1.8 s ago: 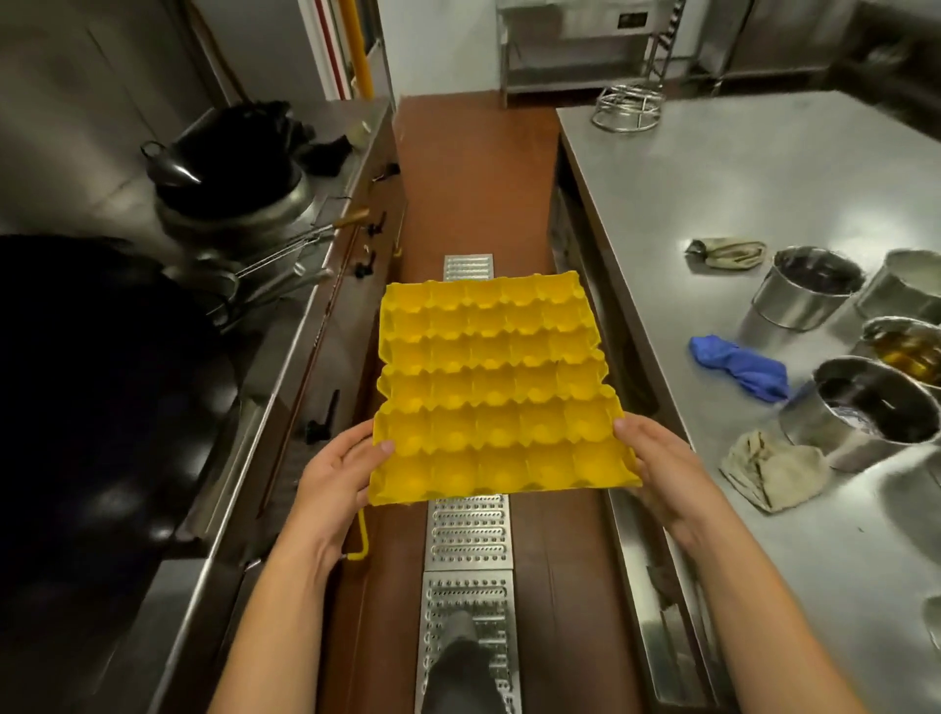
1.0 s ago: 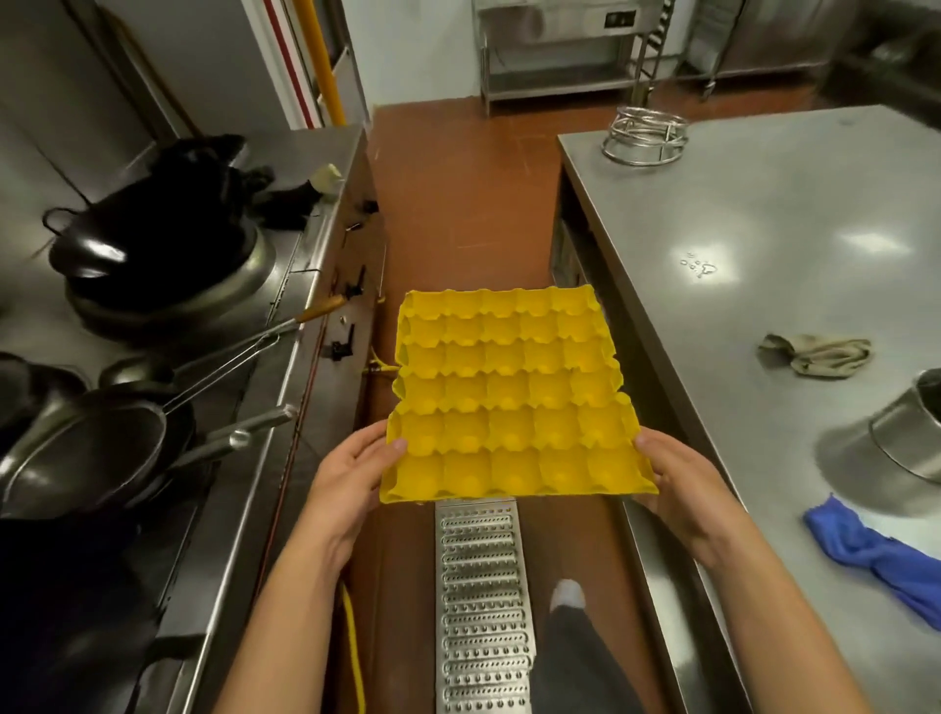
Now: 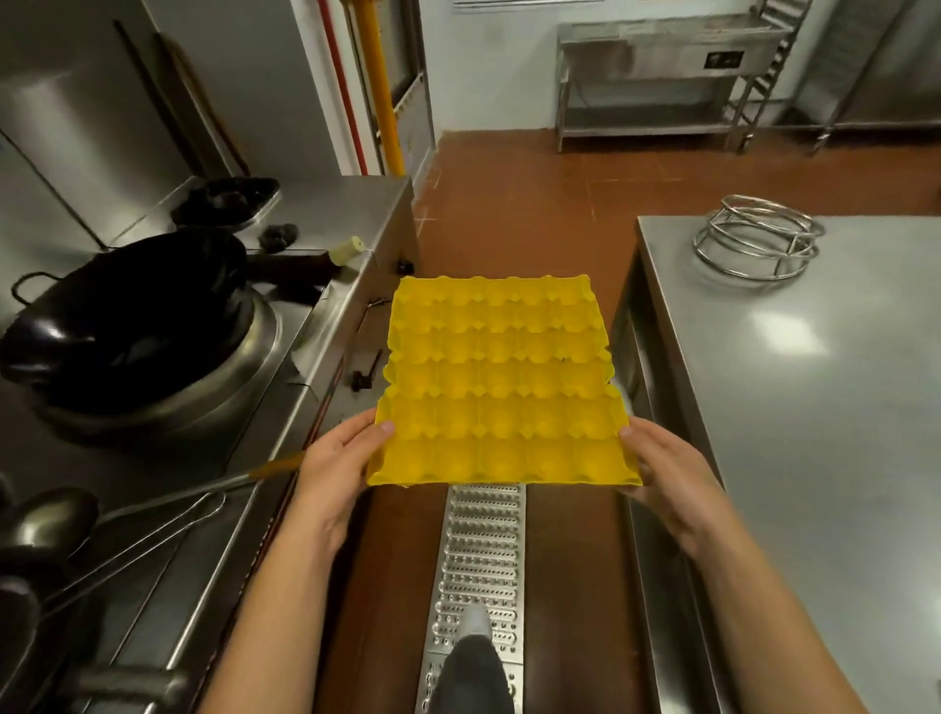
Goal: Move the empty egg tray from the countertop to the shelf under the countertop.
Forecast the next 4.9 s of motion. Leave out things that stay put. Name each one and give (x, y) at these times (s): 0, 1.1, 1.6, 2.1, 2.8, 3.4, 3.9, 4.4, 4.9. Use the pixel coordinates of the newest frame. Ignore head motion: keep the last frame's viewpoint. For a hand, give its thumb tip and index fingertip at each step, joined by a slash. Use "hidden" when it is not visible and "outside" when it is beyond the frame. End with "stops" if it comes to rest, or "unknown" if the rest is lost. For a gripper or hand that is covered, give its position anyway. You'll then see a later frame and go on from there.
empty yellow egg tray: (500, 378) (607, 133) (584, 118) (539, 102) (589, 63) (659, 43) (745, 37) (796, 34) (821, 7)
left hand: (392, 424)/(392, 409) (537, 147)/(535, 143) (526, 134)/(523, 128) (494, 118)/(491, 115) (552, 65)/(548, 70) (618, 47)/(617, 52) (704, 36)/(710, 41) (759, 30)/(766, 38) (781, 4)/(783, 6)
right hand: (619, 427)/(605, 415) (680, 159)/(672, 160) (643, 141)/(638, 138) (588, 122)/(582, 118) (628, 85)/(624, 83) (693, 63)/(690, 59) (760, 59)/(761, 57) (806, 55)/(810, 55) (844, 32)/(844, 33)

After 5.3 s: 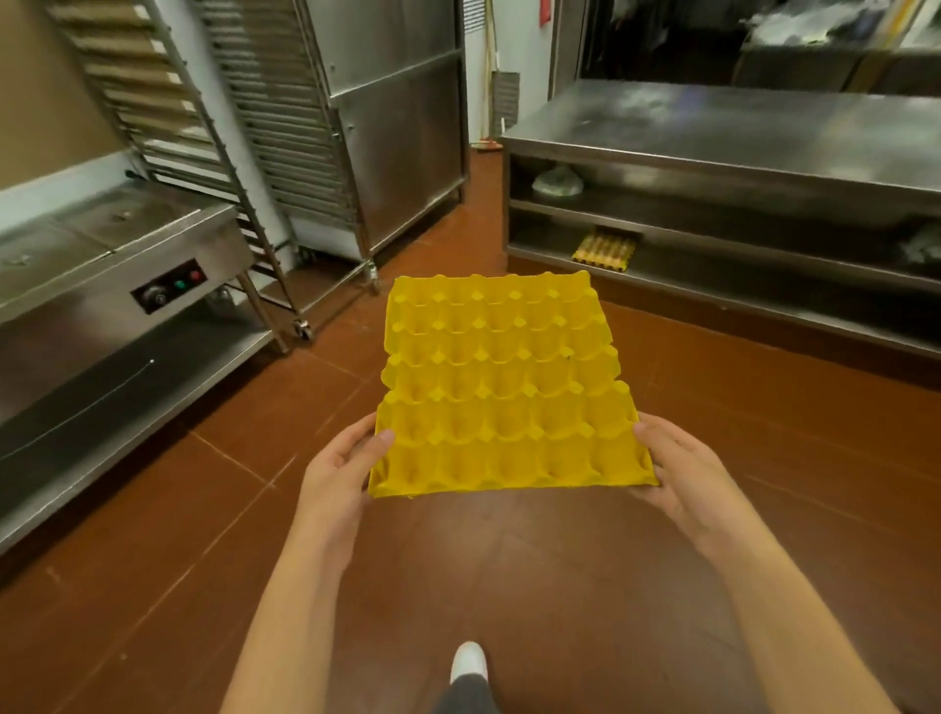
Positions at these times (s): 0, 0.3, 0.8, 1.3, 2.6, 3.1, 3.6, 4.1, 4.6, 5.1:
empty yellow egg tray: (503, 381) (528, 308) (564, 237) (571, 194) (652, 167) (654, 185) (649, 208) (642, 237) (651, 267) (657, 262)
left hand: (391, 431)/(386, 410) (429, 316)/(428, 307) (500, 222)/(494, 221) (521, 176)/(515, 179) (613, 153)/(613, 155) (619, 175)/(620, 176) (615, 204)/(615, 206) (612, 235)/(613, 235) (625, 261)/(625, 259) (630, 256)/(629, 256)
right hand: (635, 423)/(619, 410) (632, 340)/(622, 332) (644, 253)/(637, 251) (640, 198)/(634, 198) (694, 173)/(690, 175) (693, 190)/(690, 192) (683, 220)/(678, 226) (671, 249)/(666, 246) (673, 282)/(670, 282) (682, 271)/(680, 271)

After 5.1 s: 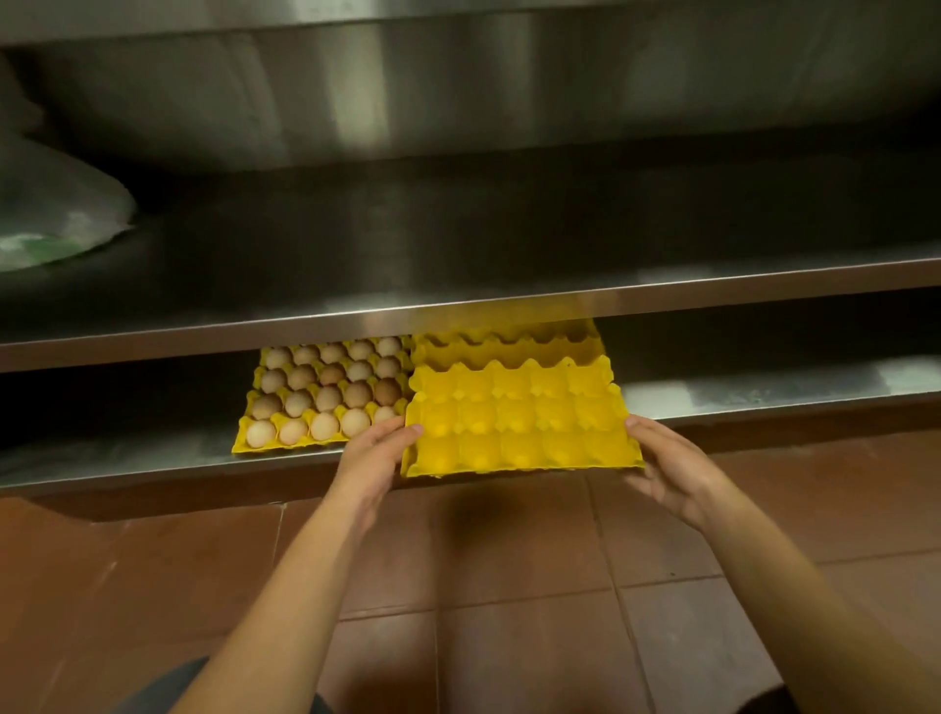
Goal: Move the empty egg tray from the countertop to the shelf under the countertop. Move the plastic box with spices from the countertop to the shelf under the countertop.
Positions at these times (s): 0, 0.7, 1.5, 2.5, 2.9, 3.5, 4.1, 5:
empty yellow egg tray: (515, 396) (512, 408) (516, 408) (503, 382) (504, 373) (513, 366) stops
left hand: (422, 427)/(417, 416) (433, 451)/(429, 444) (395, 448)/(431, 468) (375, 432)/(411, 449) (371, 424)/(409, 435) (368, 421)/(407, 441) (430, 383)/(464, 384) unknown
right hand: (624, 424)/(613, 418) (610, 434)/(603, 434) (635, 448)/(617, 470) (622, 421)/(605, 437) (630, 409)/(604, 421) (634, 401)/(606, 417) (592, 391)/(562, 398) unknown

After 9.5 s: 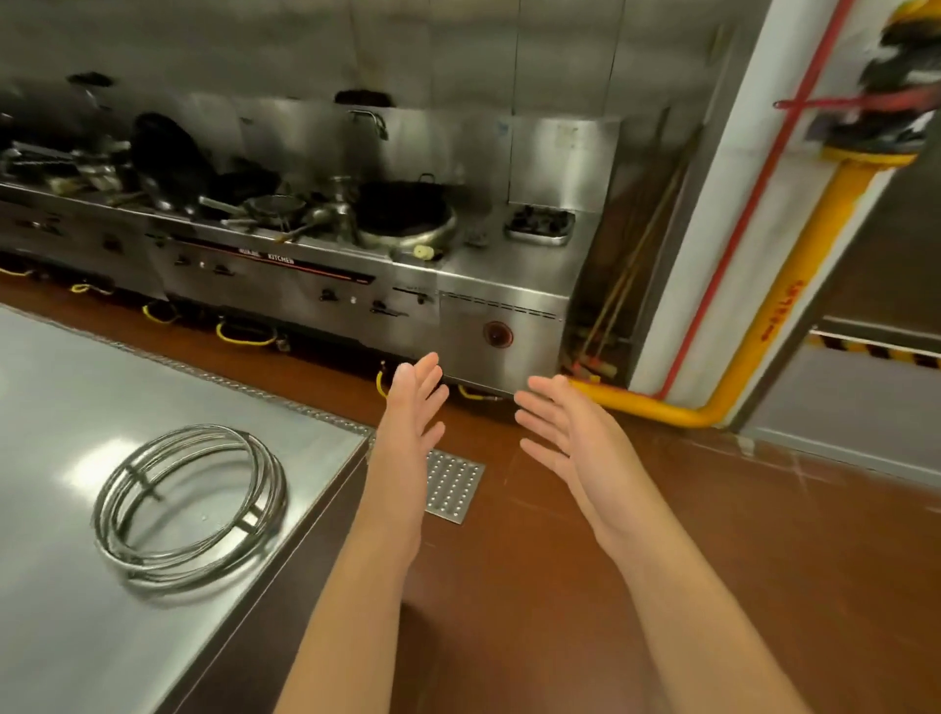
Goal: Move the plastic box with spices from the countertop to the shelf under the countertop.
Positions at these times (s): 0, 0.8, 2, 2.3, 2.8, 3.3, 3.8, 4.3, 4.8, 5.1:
left hand: (407, 365)/(439, 345) (417, 211)/(417, 220) (307, 149)/(303, 162) (267, 162)/(257, 178) (145, 161)/(148, 172) (73, 160)/(79, 172) (25, 138)/(27, 152) outside outside outside
right hand: (548, 375)/(527, 372) (490, 226)/(477, 235) (346, 149)/(333, 160) (302, 169)/(294, 174) (196, 151)/(188, 167) (130, 160)/(121, 170) (70, 147)/(59, 158) (9, 146)/(4, 155) outside outside

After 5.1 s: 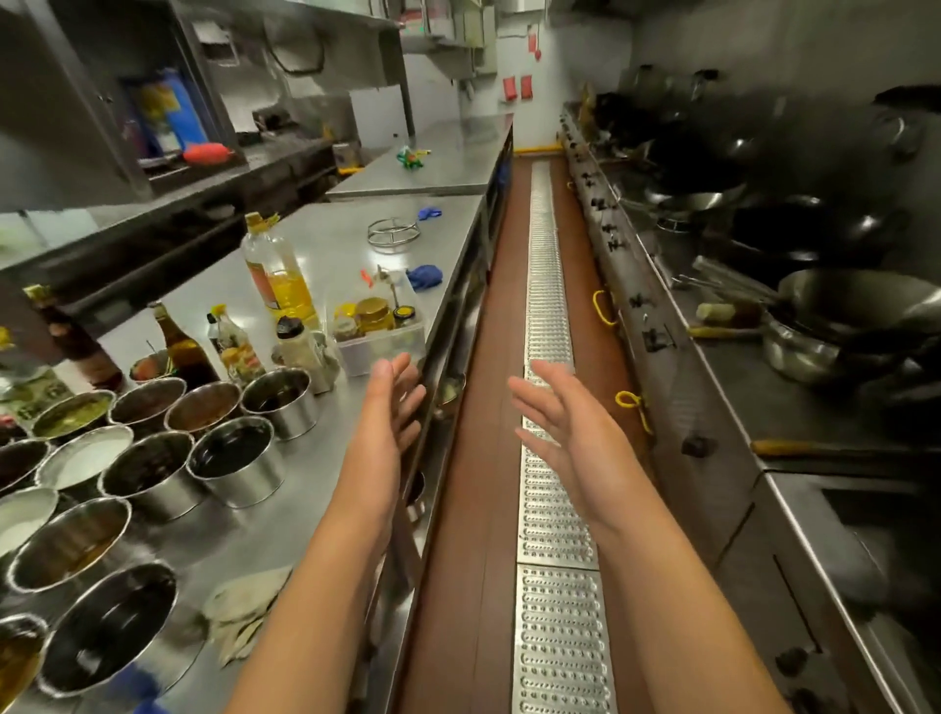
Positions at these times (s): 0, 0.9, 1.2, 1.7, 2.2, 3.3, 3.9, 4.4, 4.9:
left hand: (383, 364)/(413, 343) (449, 213)/(464, 224) (415, 220)/(430, 231) (364, 206)/(372, 214) (333, 224)/(337, 230) (338, 298)/(345, 296) (361, 328)/(362, 335) (357, 333)/(376, 340) (370, 338)/(389, 345)
right hand: (547, 364)/(530, 356) (531, 229)/(529, 239) (491, 220)/(490, 229) (421, 189)/(411, 200) (374, 208)/(364, 218) (342, 250)/(333, 255) (355, 263)/(354, 274) (356, 272)/(368, 277) (357, 276)/(372, 277)

